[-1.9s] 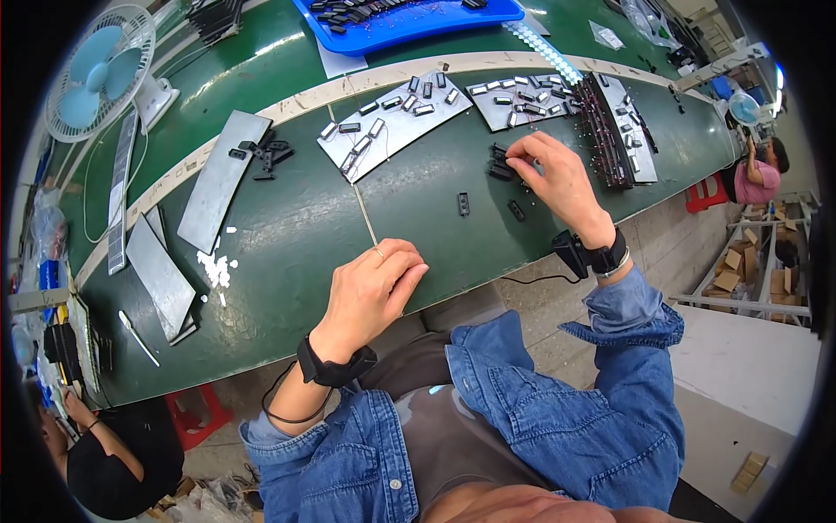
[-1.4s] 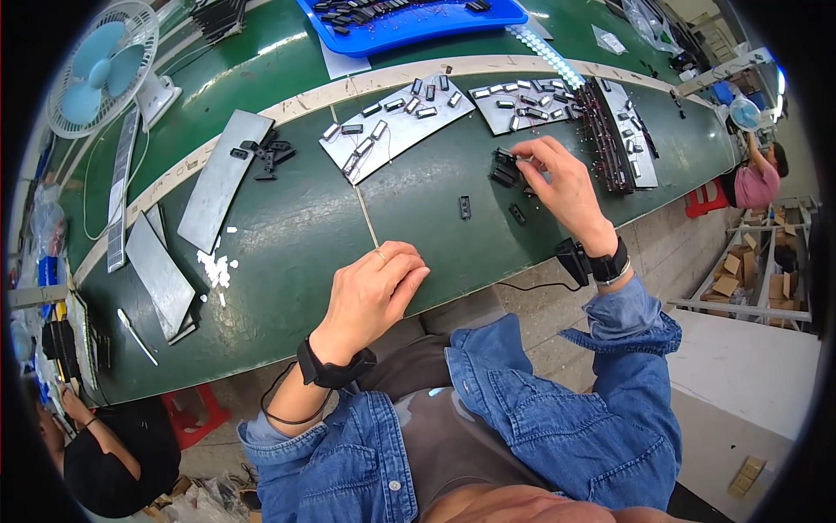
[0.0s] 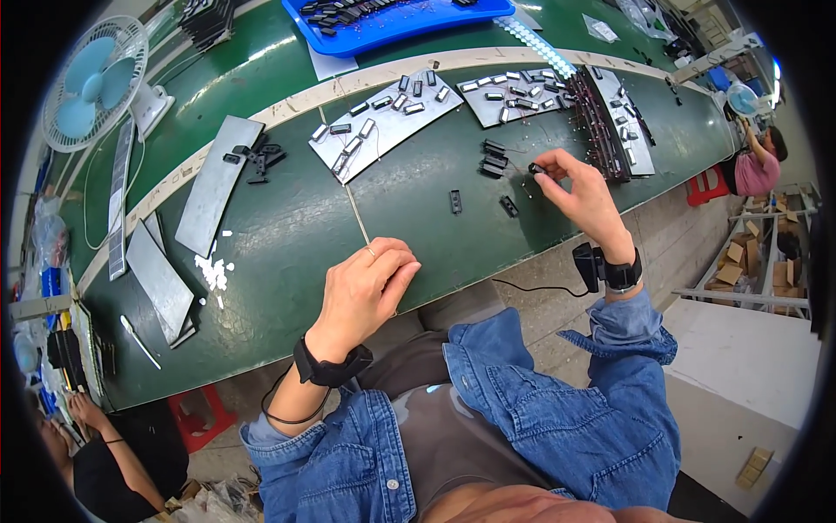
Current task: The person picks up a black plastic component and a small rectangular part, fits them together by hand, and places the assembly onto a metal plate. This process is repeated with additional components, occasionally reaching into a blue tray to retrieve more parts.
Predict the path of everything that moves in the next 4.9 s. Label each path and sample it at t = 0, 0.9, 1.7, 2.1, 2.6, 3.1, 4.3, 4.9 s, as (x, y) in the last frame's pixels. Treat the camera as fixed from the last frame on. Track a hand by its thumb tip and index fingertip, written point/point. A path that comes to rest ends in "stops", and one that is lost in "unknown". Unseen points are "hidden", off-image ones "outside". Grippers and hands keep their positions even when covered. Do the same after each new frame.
black wired speaker housing: (536, 169) (454, 233) (453, 263) (494, 229) (494, 215) (464, 209) (430, 252) (431, 251)
black plastic cover: (456, 201) (456, 201) (456, 201) (456, 201) (448, 201) (445, 224) (426, 250) (429, 250)
left hand: (412, 266)/(407, 265) (403, 241)/(397, 225) (437, 256)/(437, 270) (439, 209)/(442, 201) (438, 210)/(447, 197) (431, 232)/(437, 213) (425, 261)/(427, 238) (421, 264)/(425, 242)
right hand: (539, 181)/(539, 168) (470, 243)/(459, 207) (468, 266)/(456, 261) (508, 237)/(500, 246) (512, 222)/(500, 226) (486, 213)/(471, 219) (445, 248)/(442, 259) (443, 246)/(438, 258)

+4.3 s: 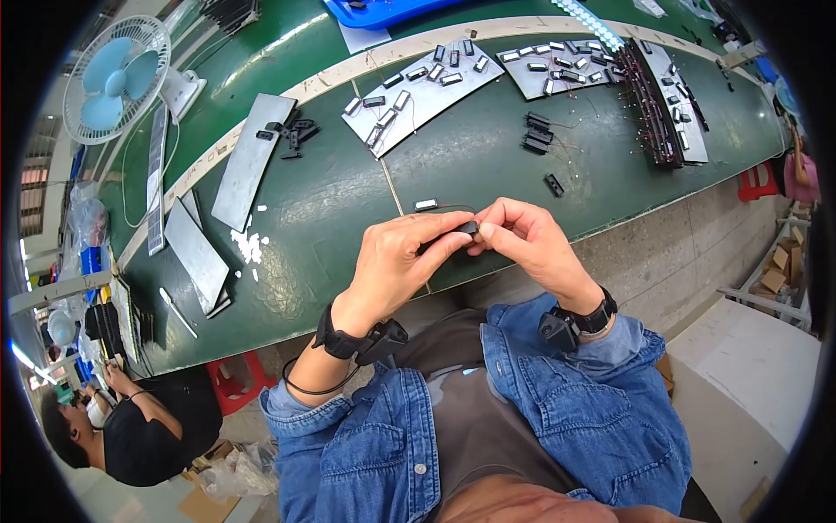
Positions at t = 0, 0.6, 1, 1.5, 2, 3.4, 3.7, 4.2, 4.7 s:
black wired speaker housing: (468, 230) (468, 229) (476, 244) (491, 269) (467, 247) (463, 248) hidden hidden hidden
black wired speaker module: (538, 126) (538, 126) (538, 126) (538, 126) (538, 126) (551, 125) (561, 149) (503, 211) (484, 225)
left hand: (462, 239)/(466, 215) (458, 242)/(463, 219) (460, 255)/(457, 230) (487, 281)/(472, 273) (461, 253)/(436, 258) (444, 245)/(429, 247) (474, 232)/(475, 214) (475, 226)/(489, 203) (473, 218)/(464, 219)
right hand: (484, 226)/(481, 238) (481, 225)/(476, 237) (480, 249)/(486, 247) (493, 286)/(496, 268) (562, 152)/(561, 144) (558, 132)/(559, 123) (573, 148)/(572, 136) (512, 203)/(509, 216) (500, 212)/(490, 229)

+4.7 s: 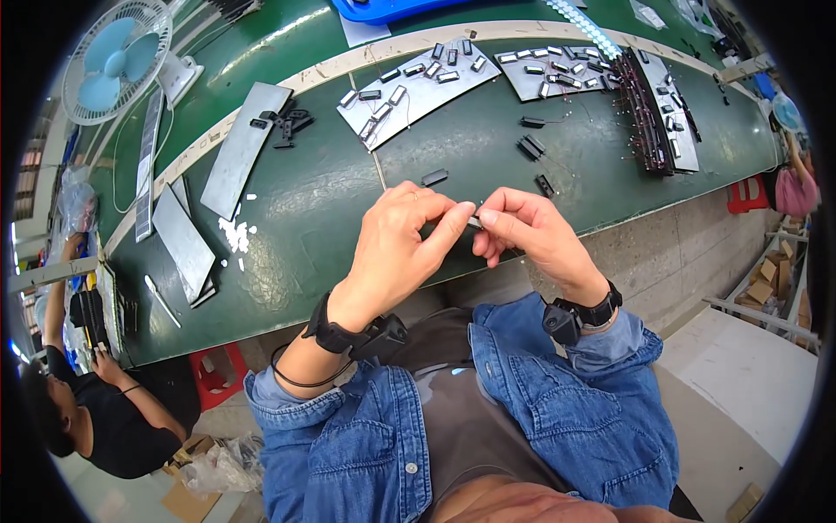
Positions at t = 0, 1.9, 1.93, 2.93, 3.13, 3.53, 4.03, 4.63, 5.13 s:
black wired speaker module: (473, 221) (414, 222) (429, 225) (438, 219) (438, 219) (437, 220) (437, 222) (441, 237) (445, 251)
left hand: (462, 214)/(452, 216) (437, 231)/(437, 213) (431, 231)/(431, 212) (435, 230)/(431, 212) (435, 230)/(431, 213) (434, 230)/(432, 213) (432, 234)/(431, 212) (440, 241)/(446, 219) (441, 267)/(431, 254)
right hand: (488, 209)/(477, 226) (463, 220)/(463, 234) (459, 221)/(458, 236) (461, 218)/(457, 233) (460, 221)/(453, 230) (459, 221)/(454, 233) (459, 222)/(454, 232) (453, 238)/(453, 247) (458, 264)/(457, 251)

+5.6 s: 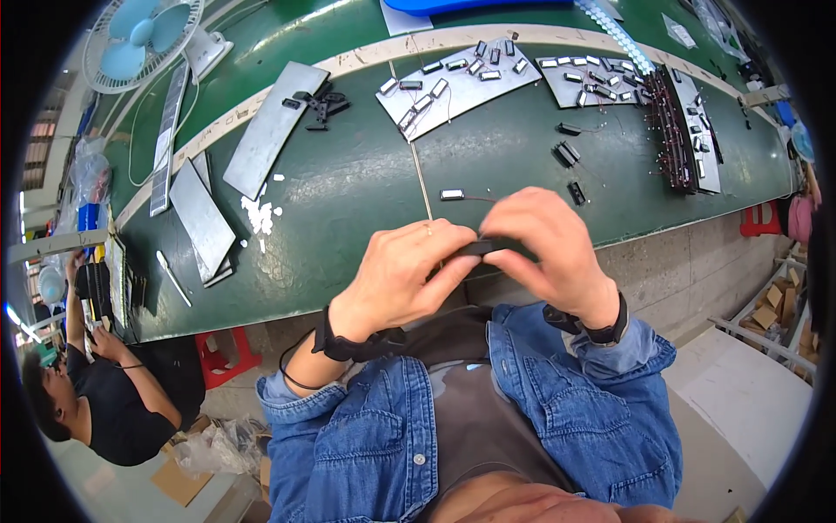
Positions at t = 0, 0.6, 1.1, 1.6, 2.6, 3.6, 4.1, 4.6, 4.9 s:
small silver and black wired speaker: (452, 195) (452, 195) (452, 195) (452, 195) (452, 195) (452, 195) (455, 198) (502, 199) (588, 174)
black wired speaker module: (479, 247) (469, 235) (470, 232) (476, 242) (561, 165) stops
left hand: (470, 259)/(465, 246) (447, 230)/(450, 225) (417, 199)/(425, 239) (427, 230)/(432, 260) (430, 203)/(435, 198) (431, 207)/(436, 202) (440, 206)/(441, 191) (477, 206)/(488, 189) (523, 193)/(528, 175)
right hand: (494, 248)/(500, 220) (473, 246)/(466, 221) (476, 242)/(471, 222) (480, 247)/(473, 229) (568, 177)/(573, 167) (582, 207)/(593, 200) (513, 208)/(514, 186) (517, 207)/(511, 195) (602, 184)/(588, 183)

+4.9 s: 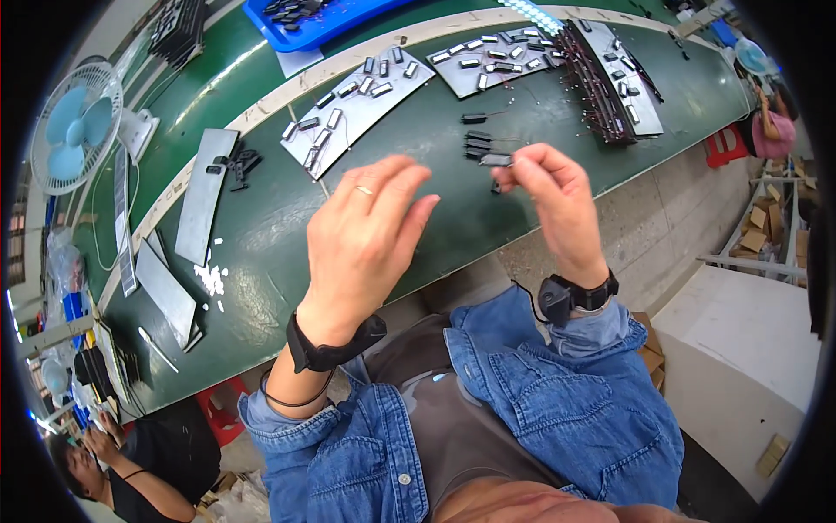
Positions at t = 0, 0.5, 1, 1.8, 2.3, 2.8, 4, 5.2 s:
black plastic cover: (496, 187) (477, 195) (456, 203) (389, 222) (391, 225) (396, 225) hidden hidden
small silver and black wired speaker: (495, 160) (546, 155) (481, 167) (393, 223) (396, 225) (399, 225) (481, 176) (480, 169)
left hand: (427, 200)/(424, 182) (501, 197)/(486, 191) (453, 216)/(445, 202) (378, 233)/(381, 207) (387, 240)/(388, 214) (389, 236)/(388, 214) (382, 230)/(384, 215) (381, 227)/(381, 219)
right hand: (516, 165)/(501, 168) (566, 164)/(549, 165) (508, 169)/(489, 170) (418, 210)/(413, 223) (414, 216)/(408, 227) (412, 218)/(402, 209) (496, 185)/(494, 170) (497, 141)/(482, 115)

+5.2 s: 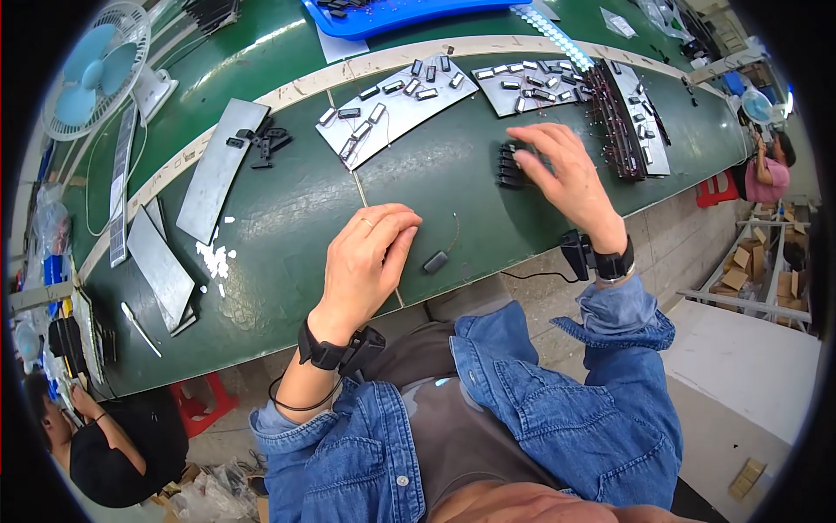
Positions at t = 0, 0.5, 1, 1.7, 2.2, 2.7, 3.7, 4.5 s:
black wired speaker housing: (435, 261) (435, 261) (435, 261) (435, 261) (435, 261) (435, 261) (449, 242) (452, 256)
small silver and black wired speaker: (508, 184) (508, 184) (508, 184) (511, 170) (500, 171) (502, 169) (502, 169) (503, 162)
right hand: (525, 162)/(515, 136) (515, 192)/(495, 160) (529, 187)/(501, 162) (531, 164)/(510, 134) (525, 171)/(491, 143) (536, 160)/(513, 122) (466, 242)/(439, 211) (508, 171)/(502, 145)

